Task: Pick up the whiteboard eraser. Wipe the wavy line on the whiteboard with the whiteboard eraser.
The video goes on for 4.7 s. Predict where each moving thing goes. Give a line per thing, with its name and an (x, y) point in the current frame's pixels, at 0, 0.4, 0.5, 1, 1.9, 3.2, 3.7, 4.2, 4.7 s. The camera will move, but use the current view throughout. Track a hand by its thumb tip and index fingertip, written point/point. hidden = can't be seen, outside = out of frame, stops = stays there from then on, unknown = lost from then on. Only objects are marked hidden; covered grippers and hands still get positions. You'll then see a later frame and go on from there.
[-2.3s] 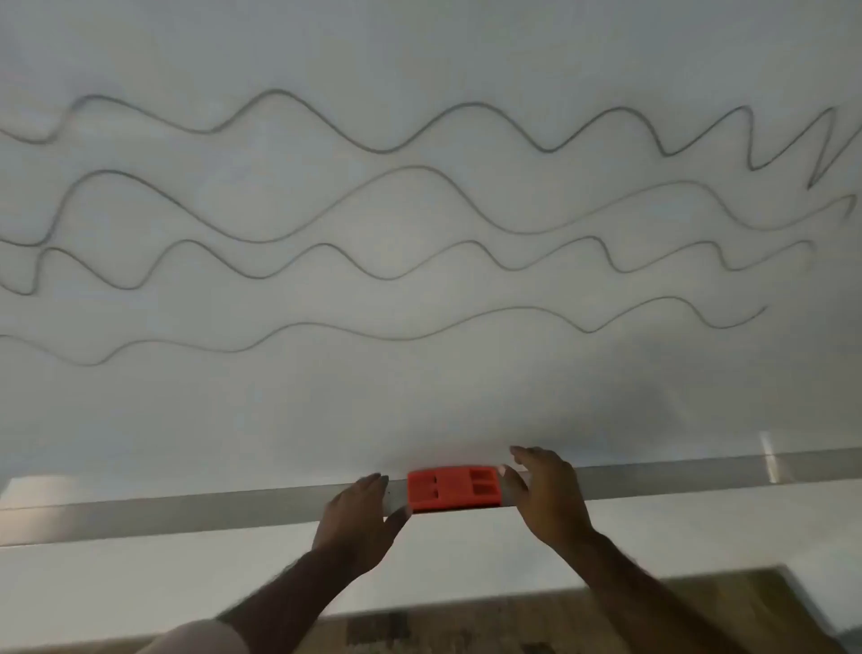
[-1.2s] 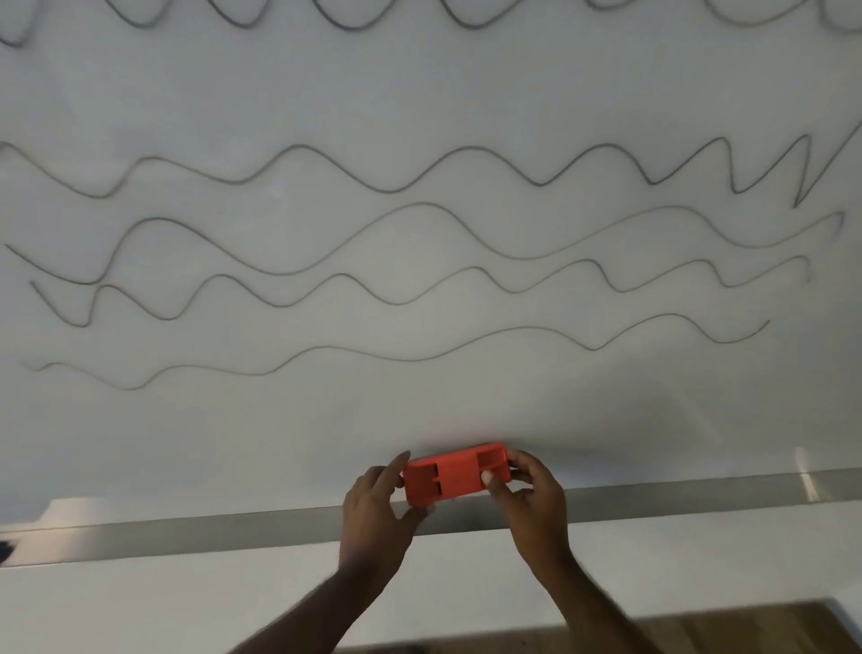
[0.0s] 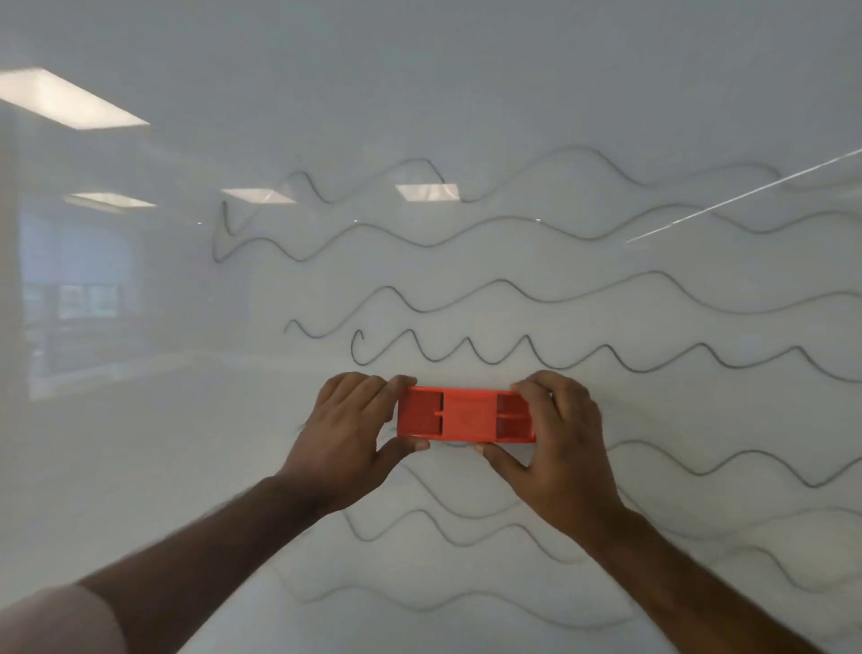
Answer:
red whiteboard eraser: (467, 415) (403, 329) (375, 311) (304, 224) (249, 278) (380, 134) (340, 421) (344, 258) (329, 396)
left hand: (420, 427)/(402, 378) (361, 345)/(349, 299) (337, 336)/(323, 277) (221, 276)/(170, 213) (190, 283)/(175, 233) (247, 278)/(229, 227) (257, 318)/(237, 266) (252, 368)/(239, 321) (245, 383)/(236, 338)
right hand: (483, 436)/(513, 386) (403, 352)/(410, 292) (379, 334)/(386, 275) (311, 246)/(316, 193) (268, 293)/(245, 243) (383, 162)/(409, 101) (356, 429)/(341, 389) (347, 294)/(365, 242) (341, 402)/(335, 363)

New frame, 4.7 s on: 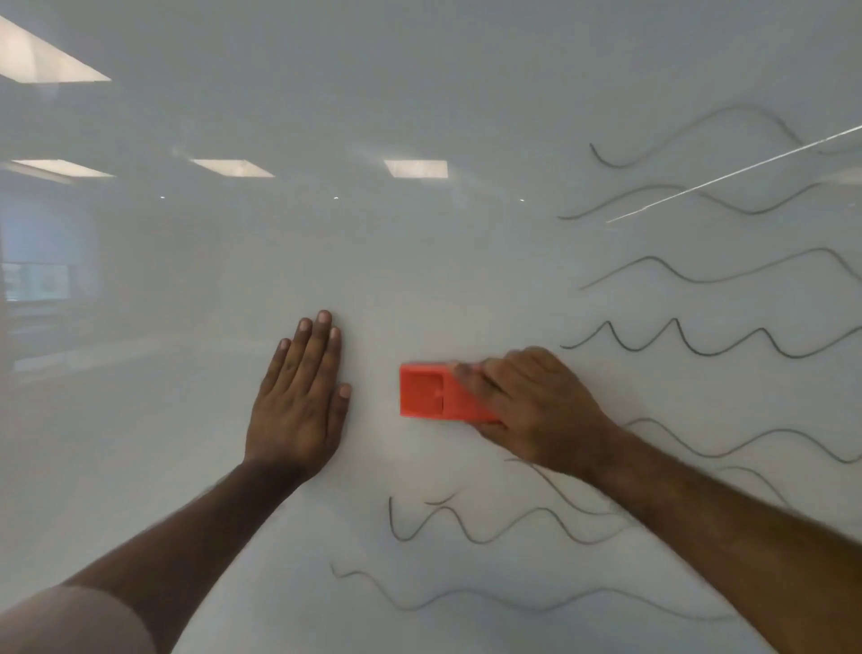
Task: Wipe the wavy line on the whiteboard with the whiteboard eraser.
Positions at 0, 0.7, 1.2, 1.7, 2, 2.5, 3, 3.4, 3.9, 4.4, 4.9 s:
red whiteboard eraser: (463, 391) (352, 531) (455, 514) (461, 543) (550, 545) (541, 451) (606, 541) (633, 337) (642, 253) (587, 323) (683, 64)
left hand: (339, 377)/(324, 324) (336, 381)/(323, 327) (334, 383)/(319, 331) (337, 380)/(322, 326) (340, 388)/(321, 333) (420, 338)/(410, 278) (441, 328)/(434, 270) (466, 293)/(465, 234) (492, 240)/(483, 181) (497, 223)/(480, 161) (505, 230)/(479, 166)
right hand: (468, 397)/(460, 352) (369, 545)/(333, 526) (470, 506)/(440, 492) (491, 554)/(454, 529) (577, 534)/(535, 519) (548, 471)/(532, 432) (615, 524)/(581, 526) (631, 364)/(648, 298) (662, 269)/(668, 199) (608, 353)/(587, 292) (663, 127)/(705, 27)

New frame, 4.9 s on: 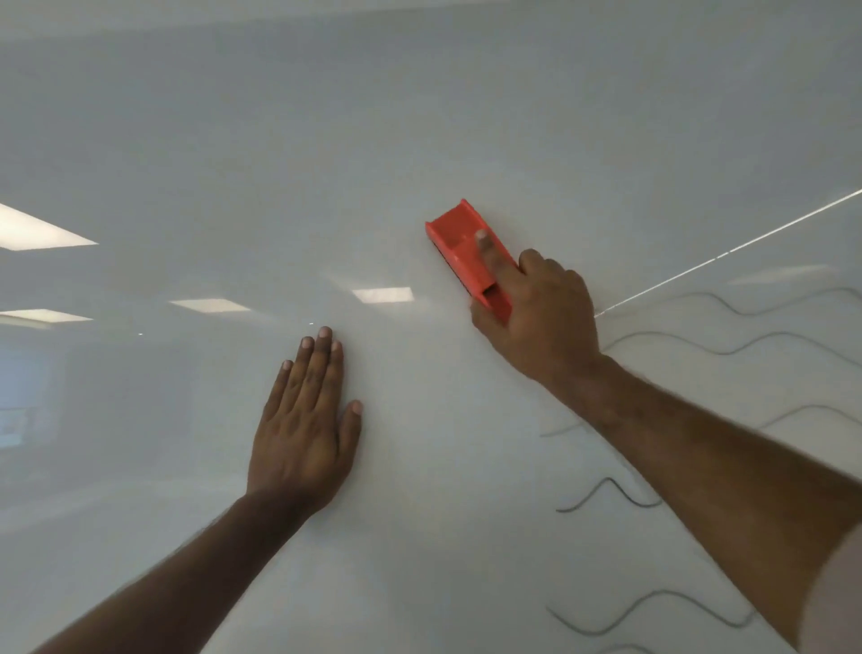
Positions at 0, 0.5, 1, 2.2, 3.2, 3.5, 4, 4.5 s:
red whiteboard eraser: (474, 262) (605, 331) (532, 366) (744, 394) (687, 470) (541, 629) (711, 541) outside
left hand: (350, 400)/(326, 344) (376, 414)/(353, 349) (440, 368)/(408, 306) (479, 455)/(451, 393) (466, 499)/(446, 440) (462, 509)/(445, 447) (463, 533)/(441, 472) (462, 536)/(440, 476)
right hand: (472, 306)/(482, 237) (614, 364)/(621, 296) (551, 402)/(548, 333) (726, 413)/(773, 376) (644, 480)/(683, 462) (521, 645)/(547, 611) (668, 546)/(705, 524) outside

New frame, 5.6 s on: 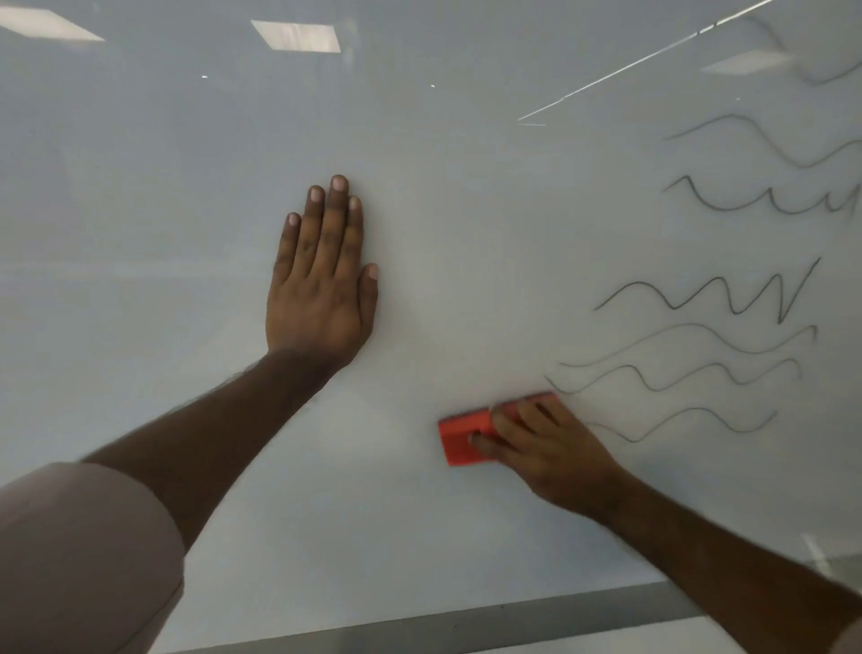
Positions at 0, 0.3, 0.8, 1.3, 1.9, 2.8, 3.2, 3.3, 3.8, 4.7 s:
red whiteboard eraser: (497, 430) (453, 399) (591, 346) (530, 438) (619, 257) (690, 158) outside outside (685, 197) outside
left hand: (361, 258)/(341, 195) (362, 260)/(343, 196) (367, 270)/(346, 205) (423, 264)/(398, 199) (461, 273)/(442, 199) (536, 206)/(512, 127) (559, 145)/(535, 50) (560, 126)/(539, 26) (566, 108)/(537, 10) (611, 100)/outside
right hand: (504, 430)/(476, 415) (455, 415)/(430, 393) (600, 350)/(586, 322) (545, 449)/(508, 435) (609, 271)/(613, 230) (673, 165)/(668, 121) outside outside (670, 227)/(665, 190) outside

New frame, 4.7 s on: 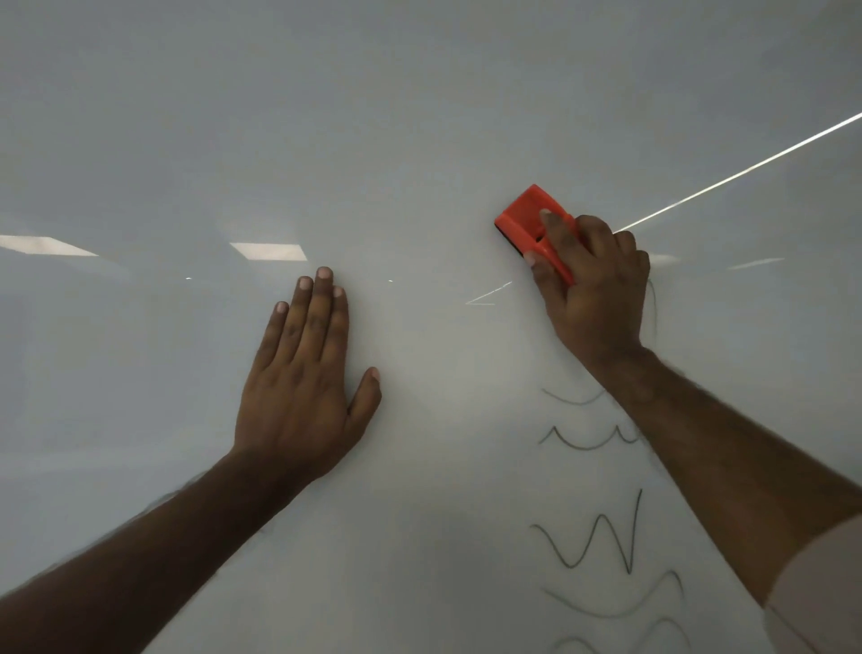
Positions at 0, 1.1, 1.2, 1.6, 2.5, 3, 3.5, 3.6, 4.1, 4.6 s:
red whiteboard eraser: (551, 243) (583, 517) (625, 430) (575, 371) (541, 475) (706, 516) outside outside (751, 626) outside
left hand: (364, 362)/(326, 286) (401, 378)/(361, 306) (404, 383)/(367, 311) (418, 390)/(382, 318) (437, 400)/(398, 330) (444, 418)/(408, 348) (452, 433)/(420, 364) (452, 444)/(426, 374) (450, 478)/(427, 409) (454, 480)/(428, 413)
right hand: (538, 250)/(554, 212) (580, 513)/(560, 477) (614, 443)/(600, 406) (563, 384)/(573, 348) (529, 505)/(534, 464) (687, 524)/(702, 491) outside/(539, 648) outside (721, 618)/(748, 624) outside

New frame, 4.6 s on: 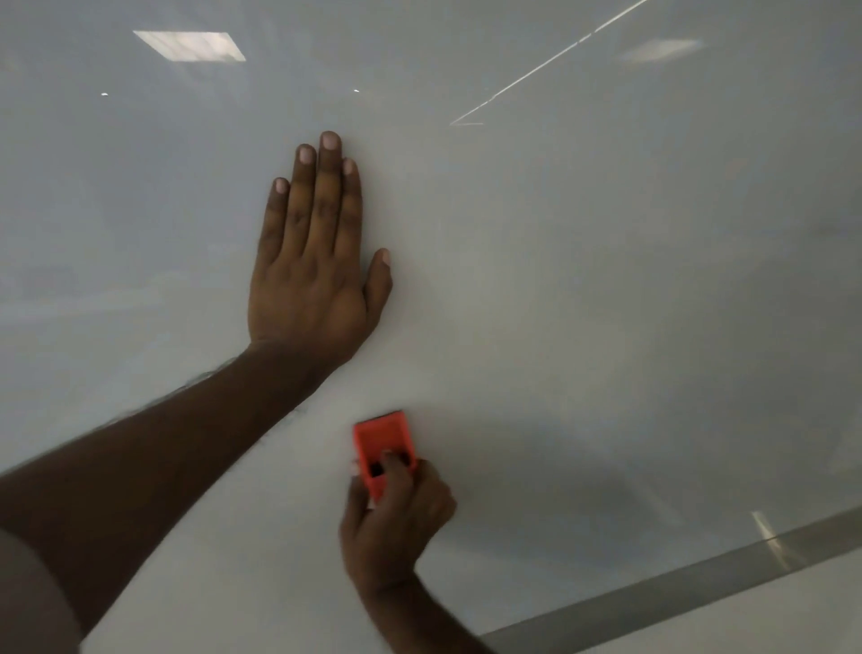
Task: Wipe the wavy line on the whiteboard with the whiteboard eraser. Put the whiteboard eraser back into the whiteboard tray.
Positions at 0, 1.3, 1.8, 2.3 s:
red whiteboard eraser: (388, 464) (337, 649) outside outside
left hand: (375, 241)/(333, 157) outside/(299, 637) outside outside
right hand: (367, 468)/(386, 453) outside/(353, 620) outside/(359, 653) outside

